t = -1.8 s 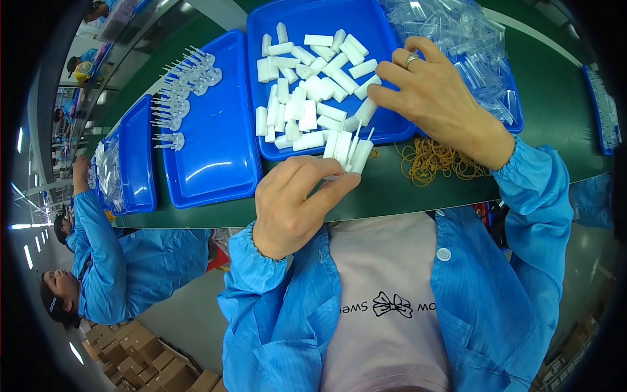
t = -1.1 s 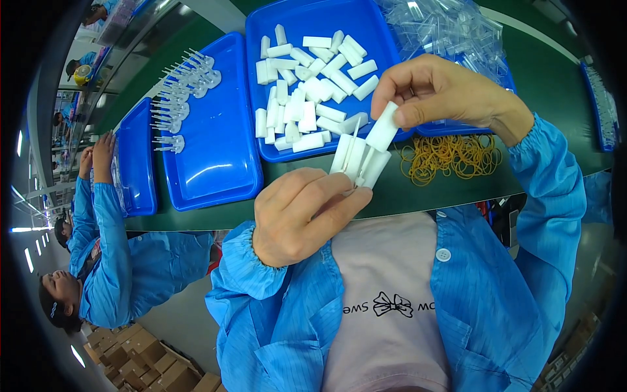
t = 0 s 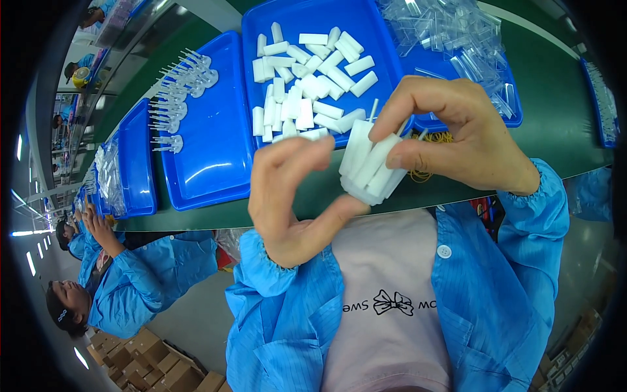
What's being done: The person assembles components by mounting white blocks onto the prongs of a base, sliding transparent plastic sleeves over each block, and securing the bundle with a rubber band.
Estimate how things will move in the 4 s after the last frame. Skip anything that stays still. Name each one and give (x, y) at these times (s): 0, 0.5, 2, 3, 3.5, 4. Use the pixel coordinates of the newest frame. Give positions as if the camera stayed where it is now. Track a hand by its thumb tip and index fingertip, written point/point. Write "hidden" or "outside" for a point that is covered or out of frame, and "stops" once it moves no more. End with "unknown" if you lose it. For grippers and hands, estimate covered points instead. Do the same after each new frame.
pronged base with white blocks: (371, 165) (311, 129) (343, 141) (337, 148) (336, 155) (337, 162)
transparent plastic sleeve: hidden hidden (392, 120) (380, 125) (371, 127) (374, 130)
left hand: (368, 204)/(326, 140) (313, 151)/(297, 112) (351, 166)/(326, 124) (342, 163)/(335, 135) (333, 161)/(327, 141) (334, 166)/(328, 144)
right hand: (391, 164)/(380, 140) (437, 79)/(433, 61) (383, 128)/(387, 107) (381, 131)/(386, 117) (369, 131)/(376, 123) (364, 149)/(371, 121)

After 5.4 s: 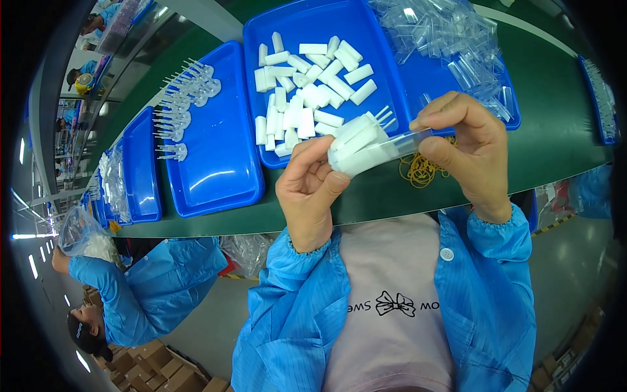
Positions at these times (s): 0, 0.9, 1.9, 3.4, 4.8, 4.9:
pronged base with white blocks: (359, 147) (371, 159) (359, 137) (376, 147) (369, 138) (368, 138)
transparent plastic sleeve: (403, 146) (383, 170) hidden hidden hidden hidden
transparent plastic sleeve: hidden hidden (432, 81) (398, 106) (401, 114) (399, 118)
left hand: (345, 176)/(324, 136) (369, 194)/(326, 138) (359, 168)/(333, 127) (369, 183)/(358, 146) (347, 167)/(326, 124) (341, 157)/(329, 124)
right hand: (417, 150)/(424, 127) (401, 172)/(408, 154) (436, 72)/(430, 60) (392, 87)/(389, 90) (418, 101)/(417, 95) (417, 104)/(417, 98)

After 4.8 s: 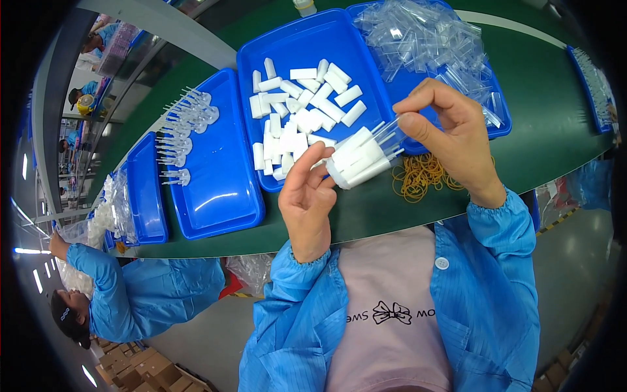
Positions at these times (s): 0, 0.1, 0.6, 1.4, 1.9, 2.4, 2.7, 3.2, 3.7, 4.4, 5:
pronged base with white blocks: (358, 160) (358, 159) (366, 165) (369, 154) (364, 157) (371, 159) (369, 162) (367, 164) (367, 163) (366, 166) (367, 157)
transparent plastic sleeve: (385, 135) (384, 138) (372, 170) (372, 156) hidden hidden hidden hidden hidden hidden hidden
transparent plastic sleeve: hidden hidden hidden hidden hidden hidden (414, 91) (416, 125) (403, 137) (394, 136) (401, 137)
left hand: (337, 188)/(317, 148) (332, 179)/(321, 148) (353, 191)/(336, 159) (353, 178)/(348, 148) (347, 181)/(329, 142) (354, 186)/(336, 145) (354, 189)/(335, 153) (351, 196)/(337, 162) (354, 197)/(346, 165) (356, 194)/(350, 166) (355, 184)/(335, 150)
right hand: (400, 121)/(400, 115) (399, 124)/(400, 117) (386, 154)/(390, 145) (380, 141)/(377, 127) (428, 77)/(424, 67) (423, 100)/(409, 94) (412, 91)/(412, 72) (433, 121)/(420, 93) (416, 133)/(402, 108) (404, 133)/(388, 111) (421, 132)/(412, 118)

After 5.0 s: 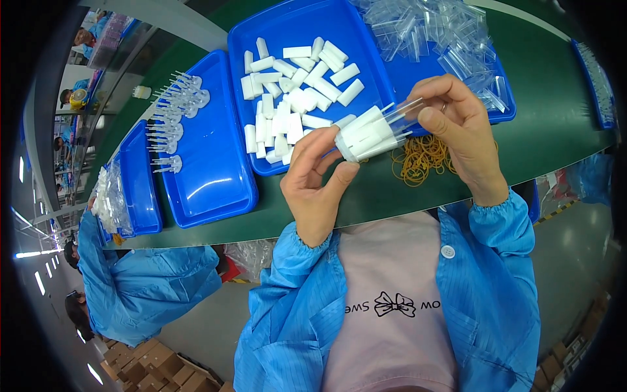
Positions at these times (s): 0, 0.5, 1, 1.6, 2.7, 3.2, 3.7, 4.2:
pronged base with white blocks: (365, 137) (371, 150) (375, 155) (376, 156) (360, 143) (363, 146) (371, 147) (376, 152)
transparent plastic sleeve: (403, 117) (407, 146) (397, 170) (386, 168) hidden hidden hidden hidden
transparent plastic sleeve: hidden hidden hidden hidden (418, 74) (405, 121) (402, 119) (402, 130)
left hand: (353, 166)/(331, 130) (355, 172)/(338, 136) (366, 190)/(344, 151) (369, 191)/(342, 142) (346, 174)/(327, 132) (356, 180)/(338, 143) (358, 182)/(352, 154) (362, 186)/(364, 156)
right hand: (425, 112)/(415, 97) (425, 141)/(427, 126) (417, 181)/(427, 167) (406, 163)/(410, 148) (423, 65)/(420, 55) (411, 98)/(418, 99) (405, 96)/(411, 102) (394, 111)/(398, 112)

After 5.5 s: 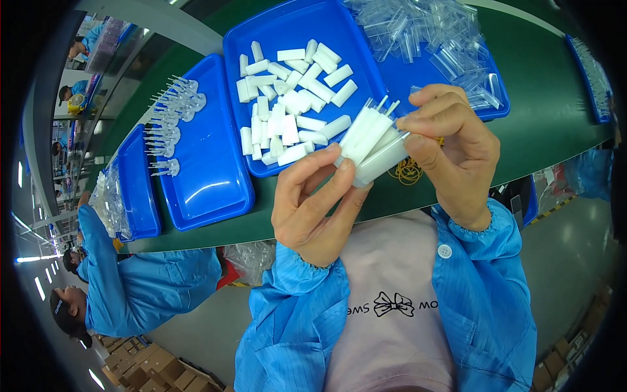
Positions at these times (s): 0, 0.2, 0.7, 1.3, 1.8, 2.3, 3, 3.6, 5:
pronged base with white blocks: (370, 145) (367, 143) (372, 140) (341, 136) (338, 132) (345, 135) (356, 143) (367, 150) (379, 137)
transparent plastic sleeve: hidden hidden hidden hidden hidden (405, 99) (399, 110) (398, 119) hidden
left hand: (364, 184)/(357, 165) (359, 181)/(353, 162) (360, 178)/(354, 152) (328, 157)/(313, 126) (329, 156)/(310, 122) (349, 172)/(319, 133) (364, 181)/(335, 146) (376, 189)/(357, 151) (356, 146)/(364, 111)
right hand: (399, 143)/(408, 131) (398, 147)/(406, 135) (397, 134)/(405, 127) (410, 88)/(403, 77) (413, 66)/(408, 47) (431, 74)/(414, 66) (414, 86)/(405, 75) (409, 98)/(402, 87) (366, 153)/(365, 93)

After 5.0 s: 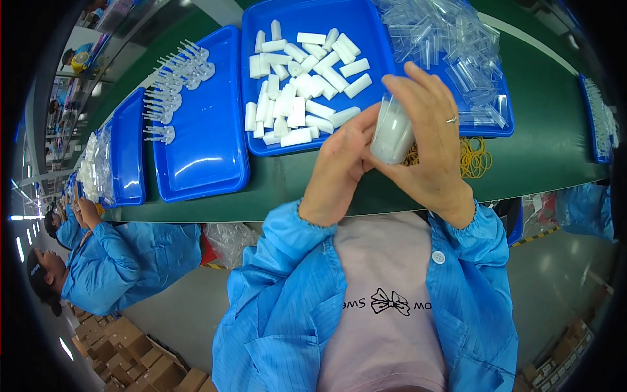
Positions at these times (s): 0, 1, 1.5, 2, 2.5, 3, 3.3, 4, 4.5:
pronged base with white blocks: (392, 132) (363, 143) (277, 135) (281, 168) (312, 174) (297, 195) (366, 182) (305, 172) (351, 177)
yellow rubber band: (359, 152) (359, 152) (359, 152) (357, 163) (354, 175) (372, 183) (370, 153) (352, 166) hidden
left hand: (371, 136)/(379, 105) (365, 124)/(386, 120) (288, 128)/(312, 88) (313, 168)/(293, 139) (347, 179)/(326, 134) (293, 218)/(349, 141) (373, 195)/(370, 133) (348, 187)/(322, 153) (355, 177)/(344, 123)
right hand: (374, 147)/(390, 86) (365, 170)/(358, 117) (372, 165)/(367, 142) (366, 156)/(363, 154) (351, 168)/(355, 170) (485, 125)/(440, 142) (420, 155)/(389, 144) (473, 164)/(455, 165) (350, 208)/(337, 147)

